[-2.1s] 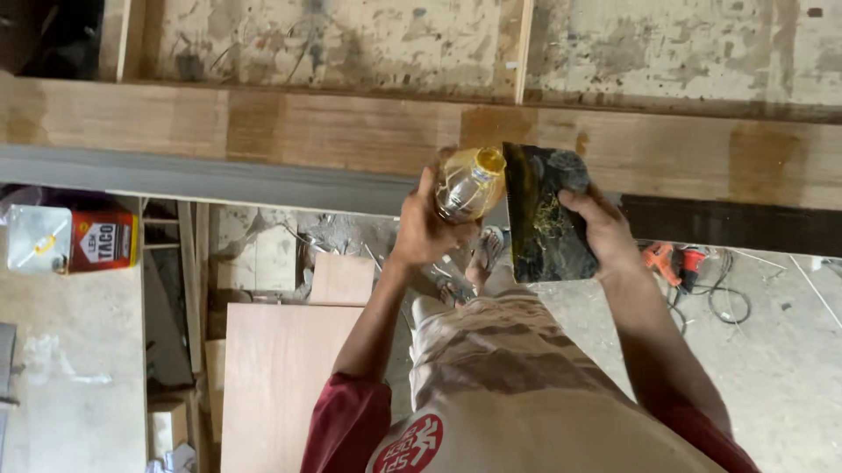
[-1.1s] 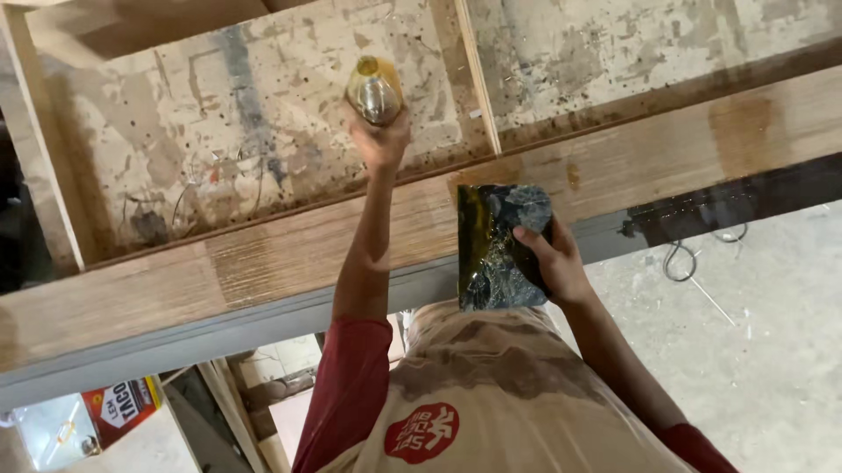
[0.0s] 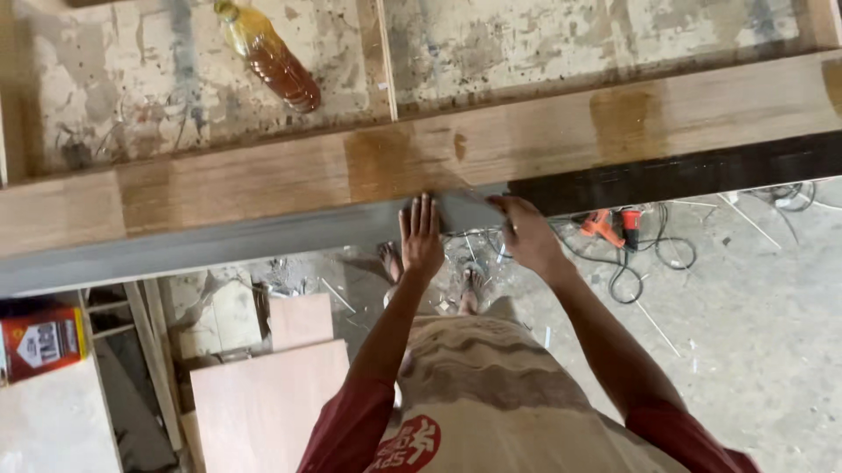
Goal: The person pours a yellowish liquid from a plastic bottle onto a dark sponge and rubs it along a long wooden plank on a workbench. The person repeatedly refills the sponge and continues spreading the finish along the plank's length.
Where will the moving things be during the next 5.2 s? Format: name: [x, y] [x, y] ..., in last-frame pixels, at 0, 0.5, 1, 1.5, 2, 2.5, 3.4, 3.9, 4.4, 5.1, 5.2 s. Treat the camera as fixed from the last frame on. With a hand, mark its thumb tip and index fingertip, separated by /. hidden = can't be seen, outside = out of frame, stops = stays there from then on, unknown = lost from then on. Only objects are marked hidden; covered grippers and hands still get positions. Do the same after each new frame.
dark flat sponge pad: [497, 217] [506, 210] [505, 206] [506, 209] [502, 254] [445, 212] [405, 220] [397, 216] [408, 261] [371, 222] [372, 224]
left hand: [435, 237]/[437, 198] [436, 234]/[446, 197] [436, 232]/[445, 196] [437, 232]/[446, 194] [426, 237]/[421, 198] [391, 237]/[386, 198] [357, 245]/[337, 202] [344, 245]/[333, 205] [349, 246]/[332, 206] [317, 249]/[305, 212] [320, 249]/[304, 212]
right hand: [508, 221]/[505, 200] [512, 234]/[486, 216] [511, 228]/[486, 205] [511, 230]/[486, 207] [517, 261]/[481, 244] [457, 238]/[426, 212] [422, 242]/[384, 217] [411, 239]/[375, 213] [417, 270]/[389, 256] [381, 242]/[354, 221] [385, 246]/[356, 225]

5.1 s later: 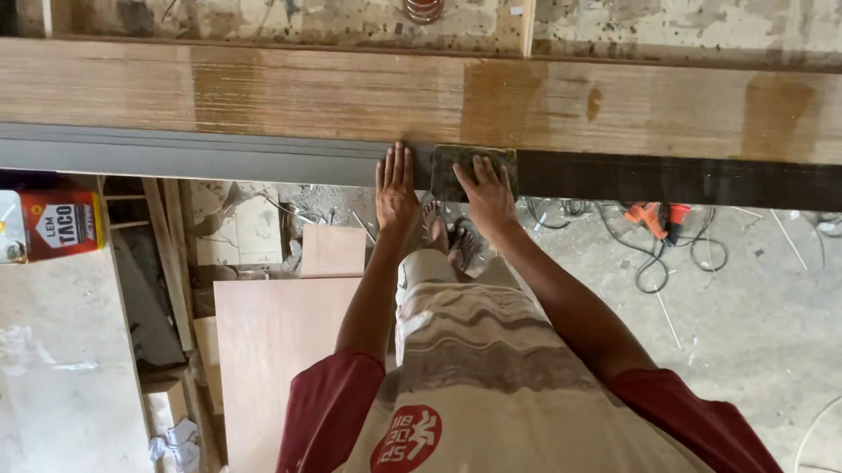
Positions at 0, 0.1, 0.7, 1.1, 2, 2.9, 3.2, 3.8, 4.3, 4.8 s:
dark flat sponge pad: [474, 173] [473, 176] [444, 197] [432, 173] [396, 180] [386, 222] [349, 175] [350, 191] [360, 195] [353, 186]
left hand: [408, 190]/[407, 148] [410, 191]/[407, 147] [385, 196]/[378, 151] [374, 188]/[370, 149] [350, 188]/[341, 144] [322, 188]/[317, 142] [295, 182]/[283, 138] [288, 187]/[276, 138] [282, 184]/[269, 139] [279, 186]/[265, 139]
right hand: [479, 197]/[456, 168] [481, 202]/[456, 173] [453, 222]/[429, 191] [439, 201]/[416, 170] [405, 208]/[381, 173] [397, 238]/[370, 211] [363, 208]/[332, 168] [362, 214]/[329, 180] [379, 222]/[386, 223] [357, 205]/[362, 183]

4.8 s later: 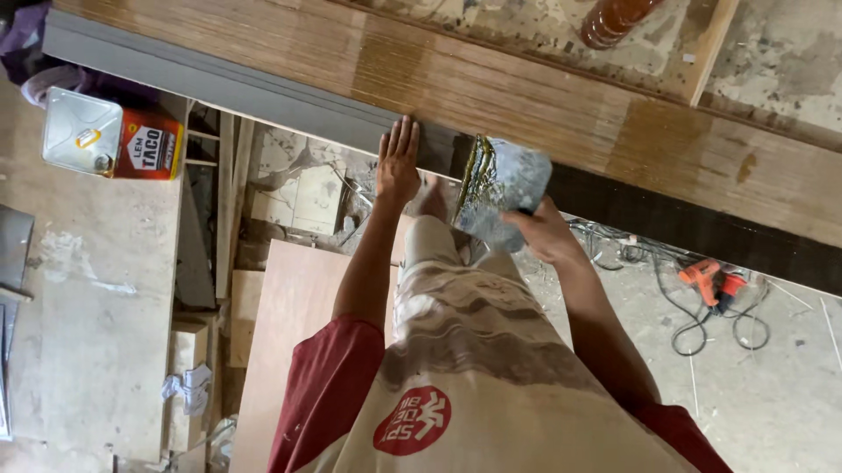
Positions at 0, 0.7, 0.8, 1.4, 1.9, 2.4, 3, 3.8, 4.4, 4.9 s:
dark flat sponge pad: [503, 193] [448, 161] [440, 160] [440, 157] [427, 184] [389, 150] [396, 163] [370, 139] [359, 193] [334, 137]
left hand: [410, 172]/[416, 125] [388, 165]/[400, 117] [381, 163]/[396, 117] [369, 154]/[383, 108] [369, 157]/[382, 112] [354, 159]/[353, 105] [330, 145]/[334, 102] [308, 137]/[312, 93] [305, 137]/[308, 93] [287, 134]/[280, 82]
right hand: [504, 213]/[510, 192] [448, 193]/[435, 149] [443, 184]/[427, 144] [440, 182]/[426, 144] [430, 204]/[412, 170] [398, 176]/[372, 135] [402, 186]/[379, 152] [376, 168]/[355, 127] [366, 205]/[354, 176] [340, 160]/[318, 119]

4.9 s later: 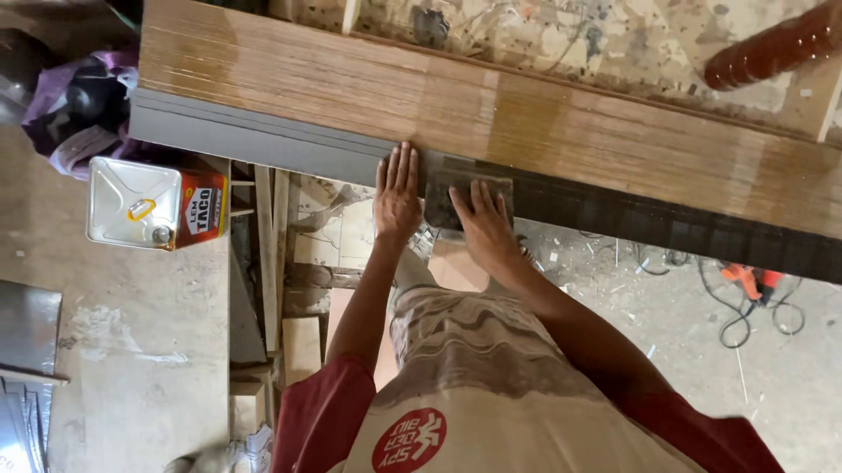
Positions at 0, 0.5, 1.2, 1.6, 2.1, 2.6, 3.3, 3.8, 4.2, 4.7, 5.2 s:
dark flat sponge pad: [470, 201] [470, 222] [484, 198] [462, 200] [458, 228] [435, 192] [442, 222] [485, 202] [492, 234] [584, 217] [582, 230]
left hand: [412, 200]/[413, 150] [411, 197]/[414, 150] [420, 196]/[415, 148] [396, 198]/[405, 141] [389, 168]/[402, 139] [370, 177]/[376, 133] [369, 160]/[378, 133] [368, 159]/[378, 132] [376, 173]/[380, 132] [373, 170]/[384, 134] [386, 192]/[384, 139]
right hand: [473, 223]/[455, 186] [477, 245]/[457, 214] [495, 229]/[485, 200] [465, 225]/[446, 187] [462, 252]/[442, 219] [443, 220]/[419, 177] [443, 250]/[424, 211] [493, 225]/[471, 196] [502, 254]/[481, 225] [586, 243]/[574, 208] [578, 258]/[571, 223]

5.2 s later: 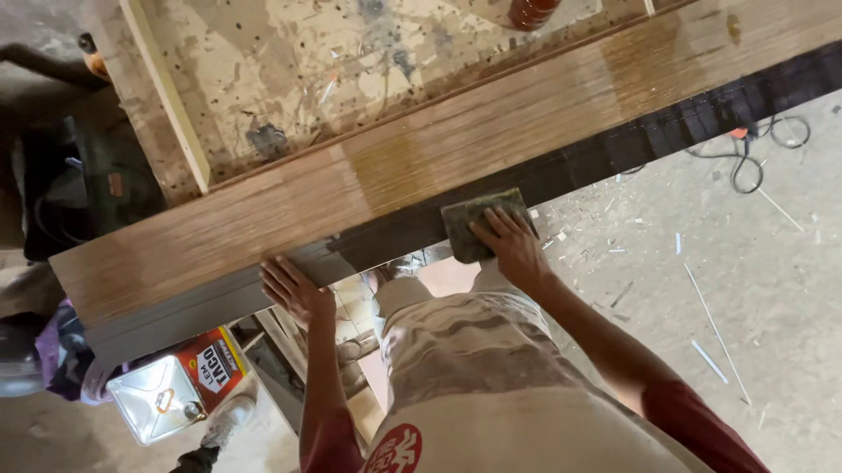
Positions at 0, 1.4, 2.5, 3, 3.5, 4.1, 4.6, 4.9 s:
plastic bottle of amber liquid: [533, 12] [533, 12] [582, 151] [525, 271] [432, 316] [429, 316] [424, 307] [426, 304]
dark flat sponge pad: [485, 225] [582, 133] [622, 141] [629, 216] [580, 269] [582, 268] [587, 263] [587, 261]
left hand: [316, 289]/[279, 258] [546, 40]/[510, 15] [611, 153]/[572, 116] [532, 296]/[518, 245] [461, 326]/[449, 280] [464, 319]/[453, 274] [459, 308]/[457, 263] [457, 302]/[460, 255]
right hand: [499, 247]/[471, 226] [590, 136]/[591, 134] [643, 133]/[635, 130] [644, 188]/[624, 165] [579, 248]/[576, 229] [581, 248]/[575, 229] [582, 243]/[581, 228] [584, 241]/[585, 225]

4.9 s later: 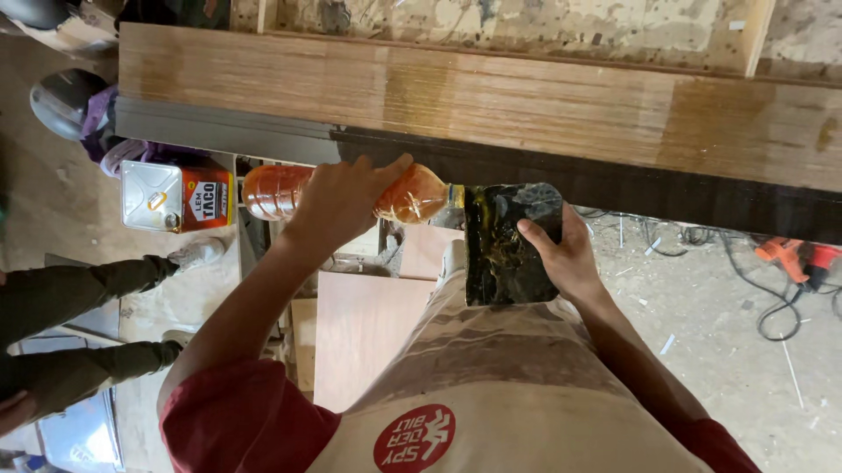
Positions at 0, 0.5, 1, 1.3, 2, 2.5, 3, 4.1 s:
plastic bottle of amber liquid: [349, 193] [348, 186] [348, 184] [345, 184] [364, 209] [385, 226] [422, 185] [450, 220]
dark flat sponge pad: [513, 243] [517, 240] [518, 236] [518, 235] [547, 194] [553, 183] [548, 211] [543, 170]
left hand: [376, 208]/[401, 168] [378, 195]/[406, 161] [377, 194]/[406, 156] [373, 191]/[404, 156] [394, 213]/[424, 188] [406, 230]/[438, 196] [418, 189]/[440, 144] [464, 233]/[473, 187]
right hand: [518, 222]/[532, 212] [526, 218]/[536, 197] [527, 213]/[535, 194] [526, 210]/[535, 200] [558, 171]/[572, 166] [568, 162]/[575, 156] [559, 184]/[566, 159] [555, 137]/[562, 122]

